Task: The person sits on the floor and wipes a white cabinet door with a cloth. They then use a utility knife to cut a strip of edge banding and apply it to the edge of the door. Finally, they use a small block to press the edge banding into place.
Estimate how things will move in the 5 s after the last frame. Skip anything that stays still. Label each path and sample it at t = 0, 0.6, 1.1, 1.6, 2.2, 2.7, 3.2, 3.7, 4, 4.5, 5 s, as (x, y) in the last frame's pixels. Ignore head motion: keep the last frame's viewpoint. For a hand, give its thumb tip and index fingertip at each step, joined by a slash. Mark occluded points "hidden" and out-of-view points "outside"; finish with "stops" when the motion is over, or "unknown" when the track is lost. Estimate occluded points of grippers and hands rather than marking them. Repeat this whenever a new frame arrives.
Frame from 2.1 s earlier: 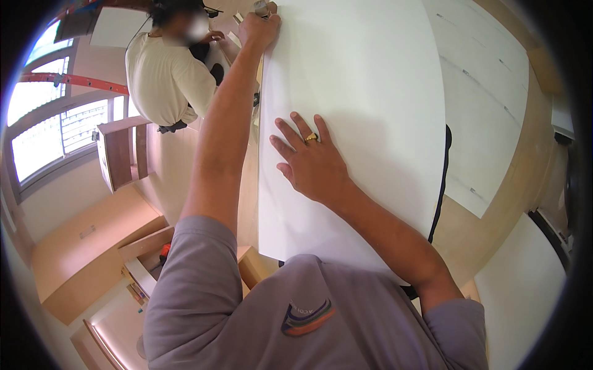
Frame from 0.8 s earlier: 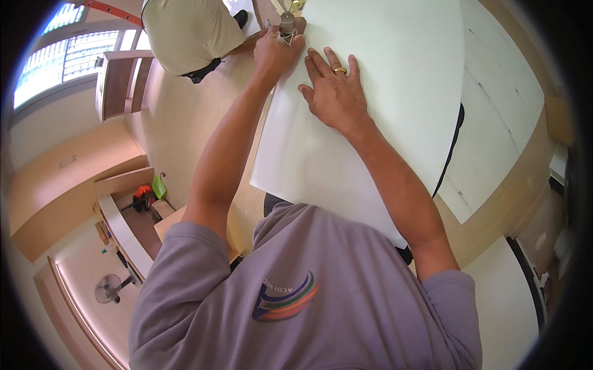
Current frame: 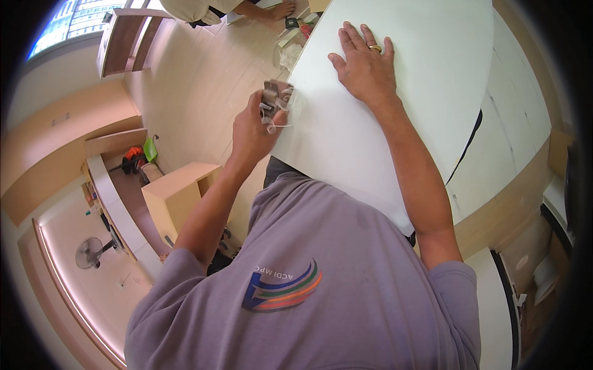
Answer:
small wooden hand plane: (275, 97) (245, 169) (230, 194) (225, 144) (236, 158) (254, 142) (242, 169) (228, 114) (258, 56) outside outside
left hand: (287, 112)/(268, 93) (252, 179)/(238, 163) (239, 195)/(234, 198) (218, 136)/(232, 131) (228, 154)/(242, 137) (230, 123)/(275, 97) (221, 158)/(268, 132) (213, 111)/(243, 96) (249, 49)/(266, 45) outside outside
right hand: (337, 54)/(346, 30) (344, 53)/(353, 30) (305, 112)/(292, 93) (282, 146)/(268, 129) (290, 134)/(275, 119) (291, 118)/(269, 79) (303, 82)/(297, 77) (442, 35)/(468, 23) (450, 47)/(469, 39) (470, 59)/(498, 67) (460, 56)/(485, 57)

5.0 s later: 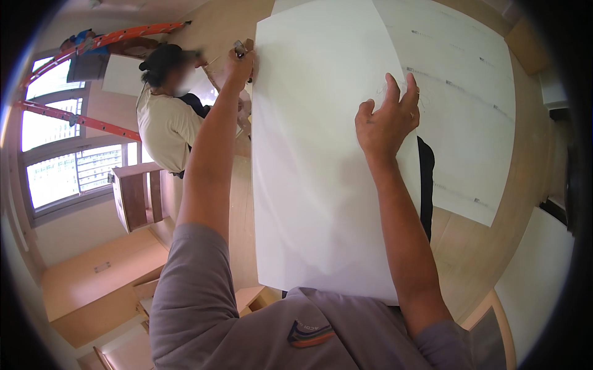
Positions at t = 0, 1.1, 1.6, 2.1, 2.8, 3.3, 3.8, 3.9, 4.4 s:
small wooden hand plane: (244, 49) (249, 50) (251, 55) (253, 46) (253, 59) (253, 73) (251, 97) (252, 105) (253, 140)
left hand: (254, 53)/(241, 51) (261, 55)/(245, 51) (263, 60)/(249, 56) (263, 53)/(248, 48) (266, 63)/(249, 59) (264, 80)/(247, 75) (264, 104)/(244, 96) (265, 111)/(243, 103) (265, 148)/(243, 133)
right hand: (373, 103)/(392, 79) (371, 105)/(383, 83) (372, 104)/(382, 84) (370, 105)/(380, 86) (371, 107)/(381, 89) (373, 104)/(381, 86) (373, 102)/(382, 85) (373, 102)/(382, 86) (376, 99)/(385, 80)

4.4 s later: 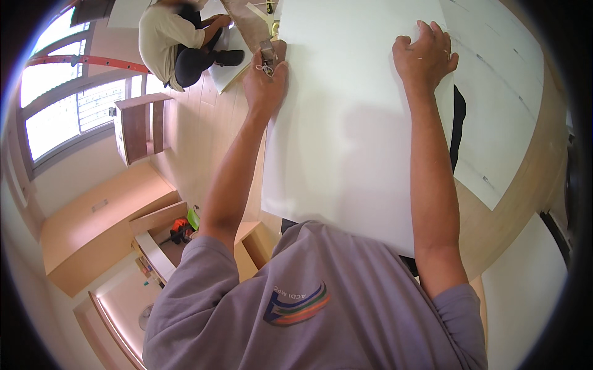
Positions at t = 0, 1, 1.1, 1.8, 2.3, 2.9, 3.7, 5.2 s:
small wooden hand plane: (272, 55) (266, 137) (265, 143) (227, 146) (322, 123) (320, 136) (330, 181) (269, 6)
left hand: (285, 64)/(263, 48) (277, 147)/(253, 128) (272, 157)/(250, 136) (237, 155)/(226, 144) (297, 127)/(340, 105) (288, 131)/(347, 123) (305, 191)/(344, 188) (278, 8)/(271, 12)
right hand: (410, 39)/(422, 25) (413, 41)/(425, 25) (412, 39)/(425, 23) (348, 44)/(348, 31) (338, 88)/(319, 92) (351, 137)/(322, 118) (469, 33)/(488, 37) (414, 32)/(417, 24)

